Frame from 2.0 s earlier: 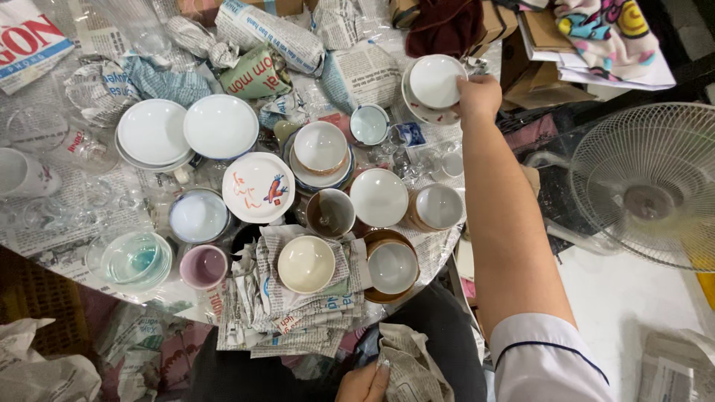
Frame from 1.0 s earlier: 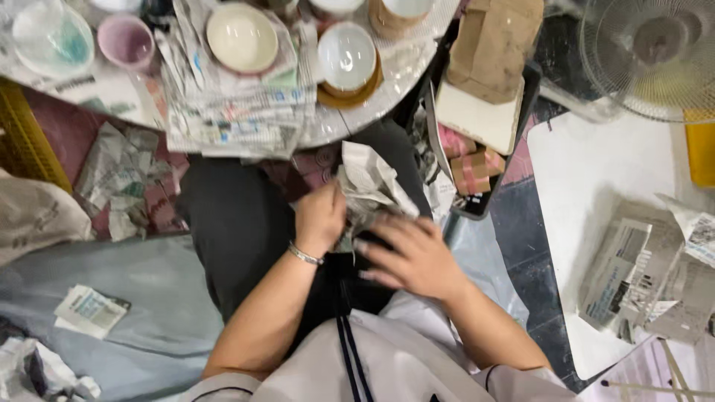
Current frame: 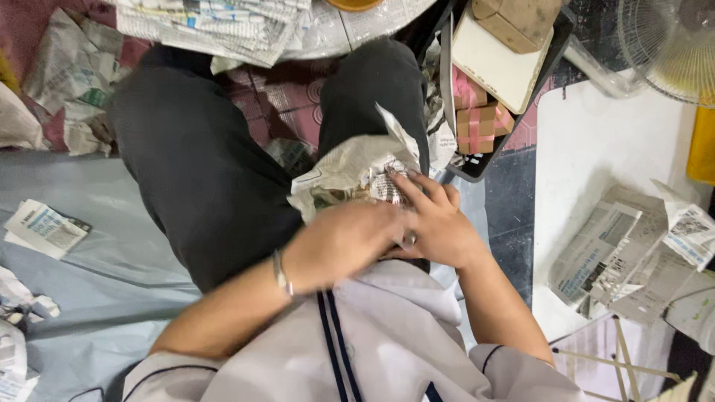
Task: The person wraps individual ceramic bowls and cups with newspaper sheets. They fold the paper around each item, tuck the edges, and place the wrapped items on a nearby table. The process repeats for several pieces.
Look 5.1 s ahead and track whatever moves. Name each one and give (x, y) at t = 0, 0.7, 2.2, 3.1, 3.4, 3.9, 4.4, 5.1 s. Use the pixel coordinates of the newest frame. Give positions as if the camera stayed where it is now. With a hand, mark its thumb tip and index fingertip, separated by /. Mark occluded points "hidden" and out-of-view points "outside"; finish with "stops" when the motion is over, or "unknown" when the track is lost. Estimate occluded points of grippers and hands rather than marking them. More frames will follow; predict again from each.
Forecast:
newspaper sheet with red and blue headlines: (357, 179) (375, 182) (371, 205) (378, 164) (385, 154) (383, 149) (380, 157) (387, 158)
left hand: (389, 241)/(399, 223) (385, 240)/(402, 161) (318, 209)/(336, 207) (333, 149)/(326, 153) (338, 161)/(336, 148) (330, 163)/(319, 159) (371, 189)/(367, 155) (406, 189)/(389, 124)
right hand: (397, 256)/(388, 209) (417, 151)/(438, 129) (417, 231)/(409, 216) (433, 169)/(422, 169) (445, 158)/(435, 152) (440, 144)/(440, 144) (425, 150)/(440, 145) (420, 164)/(429, 152)

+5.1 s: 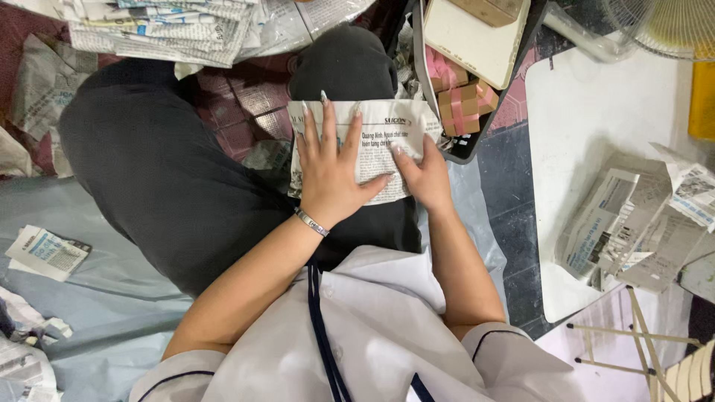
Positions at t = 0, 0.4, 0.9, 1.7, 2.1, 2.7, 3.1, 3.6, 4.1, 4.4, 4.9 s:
newspaper sheet with red and blue headlines: (363, 148) (359, 151) (373, 167) (367, 174) (364, 168) (357, 163) (335, 134) (314, 160) (315, 173) (220, 124) outside
left hand: (386, 179)/(359, 113) (363, 198)/(384, 124) (373, 219)/(395, 166) (330, 268)/(346, 211) (336, 194)/(337, 180) (341, 177)/(318, 165) (310, 162)/(307, 146) (318, 193)/(326, 175) (311, 175)/(308, 147) (209, 127)/(215, 133) (180, 12)/outside
right hand: (398, 152)/(407, 138) (385, 227)/(391, 239) (429, 210)/(427, 193) (396, 192)/(397, 184) (397, 162)/(395, 153) (385, 146)/(409, 139) (383, 140)/(406, 128) (341, 186)/(335, 147) (339, 171)/(333, 165) (300, 121)/(304, 95) (259, 38)/(249, 14)

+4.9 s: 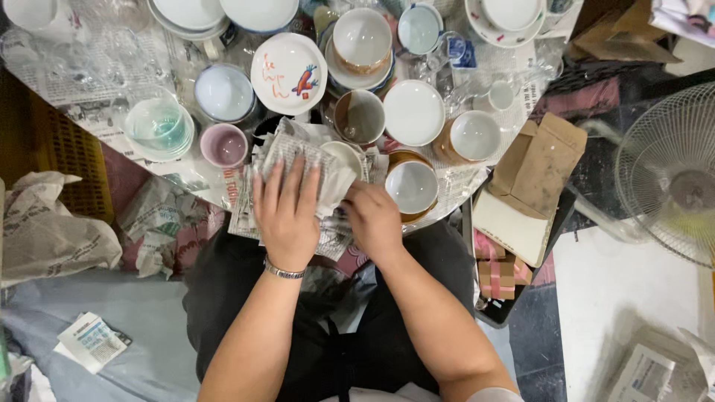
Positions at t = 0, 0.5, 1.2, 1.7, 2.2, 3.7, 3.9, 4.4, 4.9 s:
red bowl with cream interior: (342, 162) (375, 177) (318, 169) (325, 176) (311, 174) stops
newspaper sheet with blue headlines: hidden hidden hidden hidden hidden (402, 199) (341, 268) (324, 262) (313, 282)
left hand: (303, 195)/(310, 164) (349, 197)/(314, 159) (315, 214)/(307, 191) (369, 238)/(373, 224) (367, 246)/(369, 237) (322, 255)/(309, 217) (315, 260)/(337, 222) (302, 265)/(321, 227) (287, 254)/(295, 216)
right hand: (346, 207)/(345, 194) (366, 209)/(371, 205) (332, 204)/(317, 188) (342, 213)/(334, 186) (408, 45)/(406, 26) (405, 211)/(433, 180) (359, 264)/(380, 227) (328, 288)/(339, 259) (336, 332)/(338, 311)

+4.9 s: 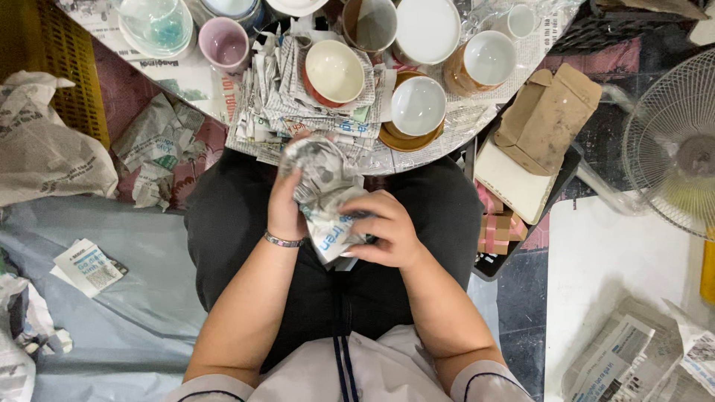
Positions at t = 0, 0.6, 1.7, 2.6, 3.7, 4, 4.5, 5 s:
newspaper sheet with blue headlines: (326, 199) (319, 190) (334, 205) (339, 220) (313, 189) (316, 195) (331, 139) (319, 181)
small blue-green dish: hidden hidden hidden hidden (329, 197) (344, 201) (425, 128) (370, 231)
left hand: (301, 167)/(310, 133) (274, 168)/(296, 128) (287, 163)/(329, 135) (315, 181)/(350, 194) (311, 170)/(321, 157) (321, 181)/(326, 167) (317, 202)/(306, 162) (314, 187)/(312, 161)
right hand: (348, 249)/(352, 229) (345, 203)/(355, 194) (339, 207)/(339, 175) (416, 161)/(424, 139) (340, 214)/(329, 199) (364, 225)/(360, 211) (442, 147)/(440, 133) (388, 241)/(381, 229)

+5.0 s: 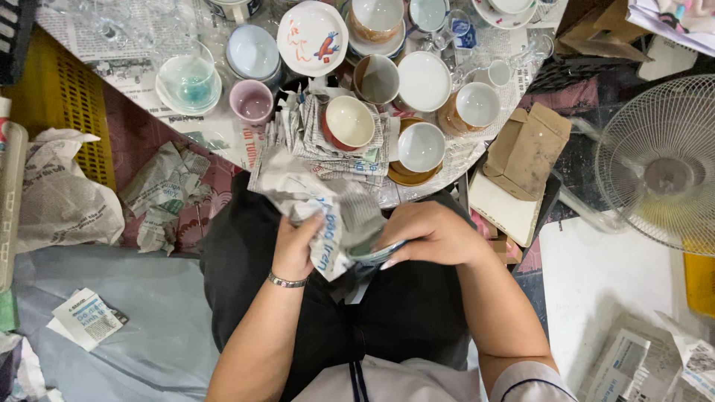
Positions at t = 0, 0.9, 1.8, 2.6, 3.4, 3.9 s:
newspaper sheet with blue headlines: (322, 212) (337, 199) (397, 279) (390, 311) (385, 309) (391, 302)
small blue-green dish: (377, 252) (385, 79) hidden hidden hidden hidden
left hand: (318, 217)/(315, 194) (314, 200)/(318, 185) (381, 294)/(385, 283) (369, 332)/(375, 311) (342, 330)/(374, 318) (350, 333)/(348, 322)
right hand: (393, 261)/(386, 250) (369, 111)/(368, 84) (445, 286)/(444, 261) (440, 331)/(431, 329) (433, 328)/(440, 317) (450, 325)/(445, 313)

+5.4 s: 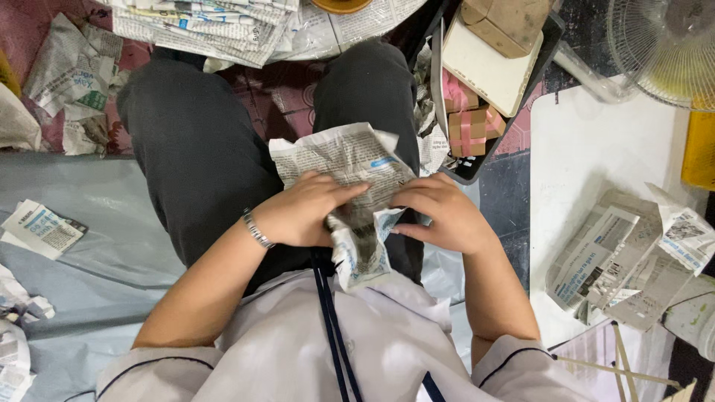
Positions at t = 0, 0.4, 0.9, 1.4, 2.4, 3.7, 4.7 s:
newspaper sheet with blue headlines: (352, 190) (355, 172) (354, 168) (363, 170) (376, 174) (363, 171) (372, 164)
left hand: (337, 251)/(374, 183) (303, 200)/(297, 213) (312, 187)/(294, 173) (328, 188)/(326, 144) (354, 208)/(388, 197) (337, 171)/(327, 158) (367, 221)/(367, 182)
right hand: (396, 233)/(397, 204) (417, 172)/(414, 178) (405, 149)/(419, 161) (414, 155)/(436, 144) (438, 178)/(402, 166) (391, 172)/(412, 157) (396, 192)/(394, 181)

